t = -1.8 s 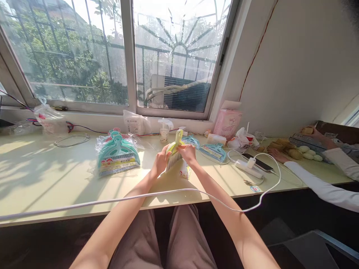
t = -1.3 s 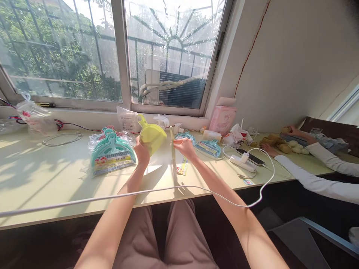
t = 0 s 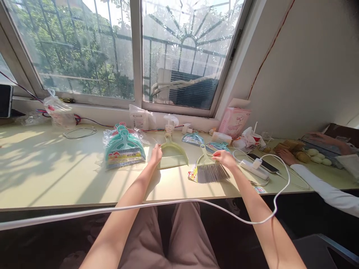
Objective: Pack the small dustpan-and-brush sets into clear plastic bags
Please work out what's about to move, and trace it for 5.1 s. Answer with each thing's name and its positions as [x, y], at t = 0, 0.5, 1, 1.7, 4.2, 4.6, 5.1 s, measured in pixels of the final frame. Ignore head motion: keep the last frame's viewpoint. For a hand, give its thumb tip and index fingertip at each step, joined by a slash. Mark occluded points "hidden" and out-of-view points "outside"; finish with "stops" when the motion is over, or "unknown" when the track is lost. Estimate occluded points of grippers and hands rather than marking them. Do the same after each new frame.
lime green dustpan: [172, 154] [173, 149] [172, 150] [171, 151] [176, 145] [178, 146] [180, 146]
lime green hand brush: [209, 167] [175, 154] [172, 152] [171, 153] [177, 146] [179, 148] [180, 148]
yellow printed label card: [194, 174] [194, 174] [194, 174] [194, 174] [182, 156] [184, 156] [186, 154]
left hand: [162, 148]/[163, 148] [172, 143]/[171, 147] [169, 145]/[167, 143] [172, 145]/[169, 148] [178, 154]/[174, 144] [181, 155]/[178, 146] [173, 145]/[171, 142]
right hand: [212, 157]/[212, 157] [182, 148]/[181, 147] [174, 144]/[173, 138] [175, 144]/[175, 141] [180, 150]/[182, 150] [183, 150]/[186, 151] [182, 152]/[188, 150]

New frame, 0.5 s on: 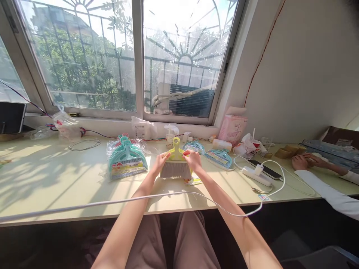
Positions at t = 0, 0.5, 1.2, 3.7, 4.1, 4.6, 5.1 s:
lime green dustpan: [174, 158] [173, 159] [173, 160] [177, 154] [179, 155] [181, 155] [186, 154]
lime green hand brush: [176, 163] [173, 162] [173, 162] [178, 155] [180, 157] [181, 157] [187, 155]
yellow printed label card: [195, 181] [195, 181] [195, 181] [183, 165] [185, 165] [187, 163] [192, 162]
left hand: [173, 152]/[172, 157] [171, 154]/[168, 153] [173, 154]/[170, 158] [180, 163]/[176, 153] [182, 164]/[179, 155] [174, 154]/[172, 151] [168, 159]/[168, 159]
right hand: [183, 156]/[182, 156] [175, 153]/[174, 147] [176, 153]/[176, 150] [181, 159]/[184, 159] [185, 159]/[187, 159] [183, 161]/[189, 159] [188, 160]/[194, 158]

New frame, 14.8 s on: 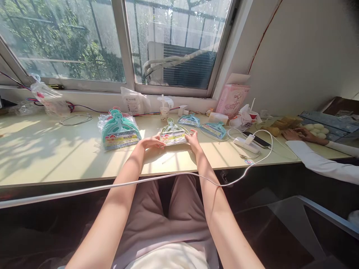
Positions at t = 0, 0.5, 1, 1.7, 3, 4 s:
lime green dustpan: [173, 134] [176, 130] [152, 131] [114, 129] [116, 148] [116, 148]
lime green hand brush: [173, 135] [177, 131] [152, 133] [115, 131] [116, 149] [116, 149]
yellow printed label card: [174, 138] [177, 135] [152, 141] [115, 138] [116, 154] [116, 154]
clear plastic bag: [173, 136] [177, 132] [152, 133] [114, 131] [116, 149] [116, 149]
teal dustpan: [214, 130] [214, 130] [214, 130] [214, 130] [209, 129] [168, 119]
teal hand brush: hidden hidden hidden hidden [209, 129] [169, 121]
yellow printed label card: hidden hidden hidden hidden [208, 131] [170, 127]
clear plastic bag: [214, 130] [214, 130] [214, 130] [214, 130] [209, 129] [169, 121]
left hand: [167, 146]/[164, 140] [175, 147]/[171, 122] [142, 139]/[133, 126] [103, 138]/[95, 129] [173, 145]/[175, 149] [165, 125]/[162, 120]
right hand: [185, 135]/[187, 130] [186, 130]/[188, 127] [166, 141]/[171, 133] [132, 136]/[136, 129] [214, 127]/[216, 131] [176, 130]/[177, 135]

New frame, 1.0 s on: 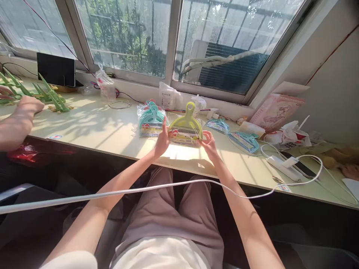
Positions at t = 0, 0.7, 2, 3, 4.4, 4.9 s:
lime green dustpan: [186, 127] [152, 118] [150, 135] stops
lime green hand brush: [186, 129] [152, 119] [150, 136] stops
yellow printed label card: [185, 136] [151, 126] [149, 140] stops
clear plastic bag: [186, 129] [151, 119] [150, 136] stops
teal dustpan: [245, 142] [245, 142] [241, 138] [200, 119] [212, 135] [216, 129]
teal hand brush: hidden hidden [241, 138] [201, 121] [213, 136] [216, 131]
yellow printed label card: hidden hidden [241, 139] [206, 126] [225, 133] [230, 130]
clear plastic bag: [245, 142] [245, 142] [241, 138] [201, 120] [191, 121] [183, 126]
left hand: [174, 132]/[169, 118] [140, 124]/[136, 114] [199, 145]/[200, 149] [196, 124]/[194, 118] [191, 119]/[188, 121] [205, 121]/[202, 118]
right hand: [196, 140]/[201, 133] [164, 127]/[168, 122] [248, 137]/[249, 141] [206, 131]/[205, 136] [223, 131]/[224, 134] [227, 132]/[227, 133]

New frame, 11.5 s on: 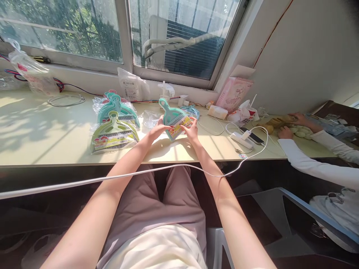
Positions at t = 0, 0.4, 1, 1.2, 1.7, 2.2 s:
teal dustpan: [176, 120] [173, 118] [181, 119] [188, 117] [206, 139] [188, 134]
teal hand brush: [176, 122] [174, 120] [181, 121] [188, 119] [208, 139] [189, 135]
yellow printed label card: [181, 126] [177, 123] [186, 123] [193, 121] [215, 139] [199, 134]
clear plastic bag: [150, 121] [150, 121] [150, 121] [155, 123] [175, 127] [169, 122]
left hand: [174, 127]/[173, 113] [173, 127]/[170, 113] [169, 116]/[164, 111] [170, 132]/[172, 129] [180, 136]/[179, 128] [167, 122]/[170, 121]
right hand: [179, 124]/[188, 118] [181, 123]/[187, 121] [183, 125]/[187, 123] [190, 124]/[194, 123] [213, 143]/[216, 139] [195, 138]/[198, 133]

